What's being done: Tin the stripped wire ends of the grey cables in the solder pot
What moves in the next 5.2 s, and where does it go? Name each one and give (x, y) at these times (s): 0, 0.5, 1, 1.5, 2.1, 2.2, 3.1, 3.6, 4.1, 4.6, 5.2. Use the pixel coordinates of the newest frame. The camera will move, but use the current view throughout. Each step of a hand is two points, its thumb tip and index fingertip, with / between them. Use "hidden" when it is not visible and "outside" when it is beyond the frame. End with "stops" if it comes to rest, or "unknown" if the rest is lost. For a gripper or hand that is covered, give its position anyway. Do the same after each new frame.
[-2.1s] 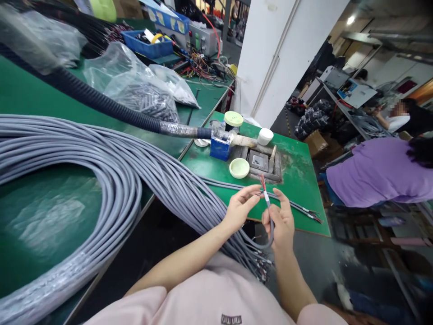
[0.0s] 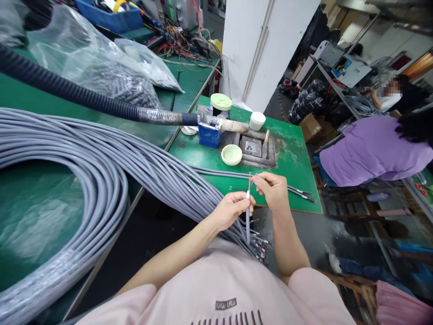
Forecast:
grey cable with stripped wire ends: (248, 219) (241, 212) (268, 187) (264, 152) (257, 152) (257, 152) (277, 143) (274, 143) (274, 169) (245, 214) (246, 218)
left hand: (251, 201)/(254, 203) (239, 190)/(244, 194) (235, 180)/(240, 182) (232, 182)/(236, 180) (232, 181)/(235, 180) (231, 181)/(235, 180) (229, 180)/(230, 172) (230, 180)/(231, 173) (230, 180)/(233, 174) (235, 189)/(244, 194) (236, 192)/(243, 198)
right hand: (252, 177)/(250, 181) (258, 186)/(253, 184) (254, 181)/(249, 169) (242, 141)/(238, 141) (232, 141)/(230, 143) (233, 140)/(232, 143) (268, 132)/(265, 134) (264, 133)/(262, 135) (263, 160)/(257, 151) (243, 220)/(235, 218) (244, 225)/(237, 219)

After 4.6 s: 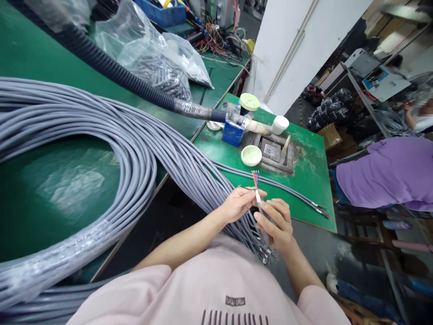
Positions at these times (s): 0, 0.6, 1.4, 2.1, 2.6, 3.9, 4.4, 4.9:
grey cable with stripped wire ends: (262, 219) (262, 224) (272, 222) (271, 225) (276, 226) (291, 206) (292, 179) (289, 178)
left hand: (256, 192)/(263, 199) (257, 196)/(260, 203) (281, 207)/(273, 214) (282, 203)/(270, 211) (275, 191)/(274, 192) (268, 180)/(266, 182) (258, 188)/(259, 189) (257, 187)/(259, 188)
right hand: (257, 225)/(252, 222) (258, 230)/(254, 223) (274, 217)/(272, 213) (273, 216)/(269, 212) (278, 213)/(273, 209) (280, 168)/(280, 177) (280, 151)/(282, 156) (276, 152)/(277, 154)

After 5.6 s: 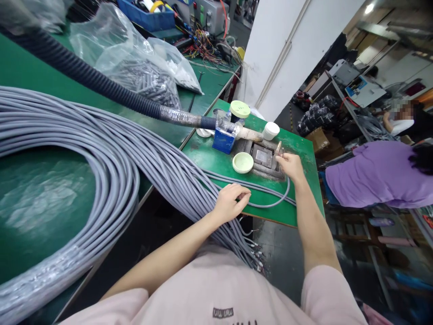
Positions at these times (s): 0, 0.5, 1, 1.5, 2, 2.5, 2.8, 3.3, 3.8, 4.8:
grey cable with stripped wire ends: (288, 186) (267, 244) hidden hidden hidden hidden hidden hidden hidden hidden
grey cable with stripped wire ends: (288, 200) (288, 200) (302, 215) (271, 221) (265, 234) (256, 226) (255, 225) (251, 231) (262, 225) (275, 228)
left hand: (249, 194)/(250, 195) (258, 199)/(258, 194) (265, 201)/(262, 199) (266, 209)/(266, 205) (265, 218)/(268, 218) (258, 198)/(251, 197) (254, 195)/(249, 196) (251, 199)/(248, 205) (256, 196)/(251, 200) (276, 189)/(274, 186)
right hand: (278, 157)/(279, 164) (294, 258)/(292, 272) (282, 217)/(275, 209) (263, 222)/(256, 212) (260, 230)/(250, 246) (249, 223)/(244, 235) (249, 222)/(244, 233) (241, 228)/(239, 238) (253, 220)/(253, 220) (280, 205)/(273, 214)

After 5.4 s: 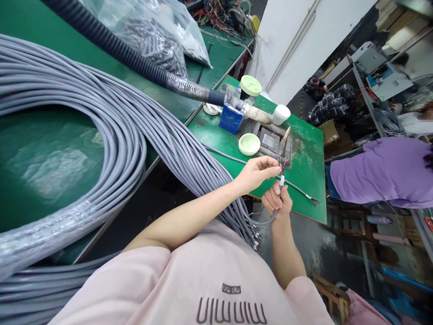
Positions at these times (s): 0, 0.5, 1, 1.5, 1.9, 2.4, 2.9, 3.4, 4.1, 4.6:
left hand: (284, 169)/(278, 169) (282, 170)/(276, 173) (279, 171)/(276, 171) (278, 169)/(269, 165) (275, 169)/(273, 163) (277, 166)/(274, 167) (273, 167)/(270, 166) (270, 164)/(266, 165) (273, 171)/(269, 171) (272, 167)/(269, 169)
right hand: (284, 185)/(277, 194) (283, 186)/(277, 194) (283, 186)/(276, 195) (282, 185)/(274, 194) (282, 185)/(275, 194) (282, 186)/(274, 194) (275, 185)/(268, 190) (275, 185)/(267, 184) (276, 175)/(271, 166) (276, 168)/(273, 170)

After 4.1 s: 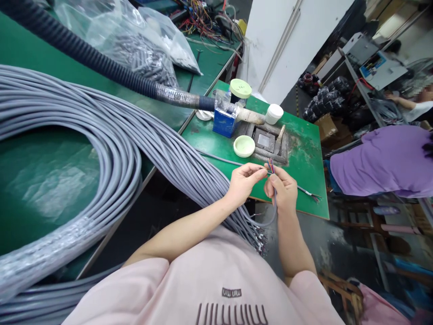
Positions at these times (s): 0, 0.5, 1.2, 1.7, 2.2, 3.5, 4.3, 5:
grey cable with stripped wire ends: (276, 204) (278, 202) (275, 176) (274, 175) (285, 167) (284, 166) (284, 166) (284, 205)
left hand: (267, 171)/(264, 172) (266, 167)/(264, 169) (250, 177)/(253, 177) (249, 178)/(253, 177) (249, 177)/(251, 178) (249, 177)/(251, 177) (249, 177)/(251, 177) (275, 178)/(275, 172)
right hand: (270, 174)/(265, 166) (270, 168)/(268, 170) (250, 140)/(250, 144) (247, 141)/(247, 144) (275, 138)/(274, 140) (273, 140)/(272, 141) (273, 139)/(273, 142) (279, 168)/(278, 172)

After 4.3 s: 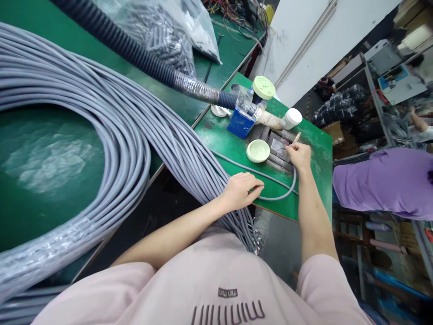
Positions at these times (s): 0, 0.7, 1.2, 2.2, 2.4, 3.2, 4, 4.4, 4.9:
grey cable with stripped wire ends: (295, 177) (299, 228) (298, 229) (295, 223) (291, 219) (282, 228) (278, 227) (276, 226) (272, 219)
left hand: (262, 188)/(263, 187) (294, 198)/(293, 189) (294, 190)/(292, 187) (289, 178)/(289, 184) (284, 184)/(285, 187) (286, 200)/(287, 209) (286, 207)/(288, 210) (279, 205)/(284, 207) (271, 196)/(276, 197)
right hand: (288, 148)/(287, 149) (301, 189)/(298, 192) (297, 193)/(295, 191) (293, 200)/(284, 202) (287, 203)/(279, 204) (301, 197)/(296, 192) (316, 183)/(312, 188) (287, 189)/(282, 185) (293, 189)/(289, 189)

